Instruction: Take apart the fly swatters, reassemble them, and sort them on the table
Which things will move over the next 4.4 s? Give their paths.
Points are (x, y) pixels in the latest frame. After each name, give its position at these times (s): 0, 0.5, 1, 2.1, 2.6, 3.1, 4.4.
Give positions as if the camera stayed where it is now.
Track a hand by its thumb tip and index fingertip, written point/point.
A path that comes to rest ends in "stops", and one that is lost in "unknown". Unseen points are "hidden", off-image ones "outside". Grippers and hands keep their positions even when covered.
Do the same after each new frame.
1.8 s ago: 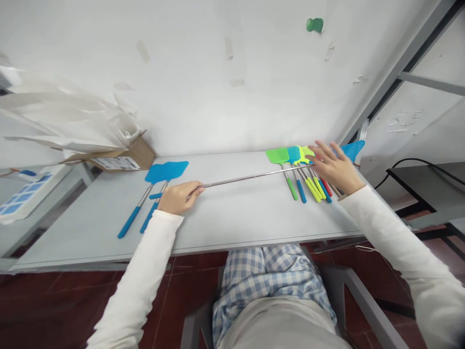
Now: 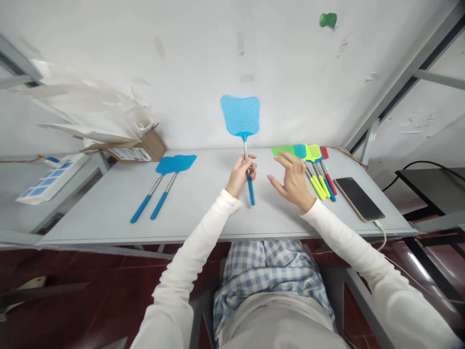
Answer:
blue telescopic fly swatter: (246, 146) (257, 162) (278, 168) stops
blue telescopic fly swatter: (173, 179) (173, 179) (173, 179) (260, 165) (273, 167) (286, 165) (298, 165)
left hand: (251, 158)/(255, 160) (263, 167)/(264, 167) (197, 181)/(189, 176) (251, 177)/(253, 172) (271, 175)/(268, 175) (273, 179)/(267, 181) (254, 189)/(246, 192)
right hand: (271, 178)/(269, 163) (265, 187)/(268, 188) (285, 182)/(286, 186) (266, 166)/(257, 167) (282, 155)/(273, 159) (303, 150)/(295, 153) (330, 145)/(318, 154)

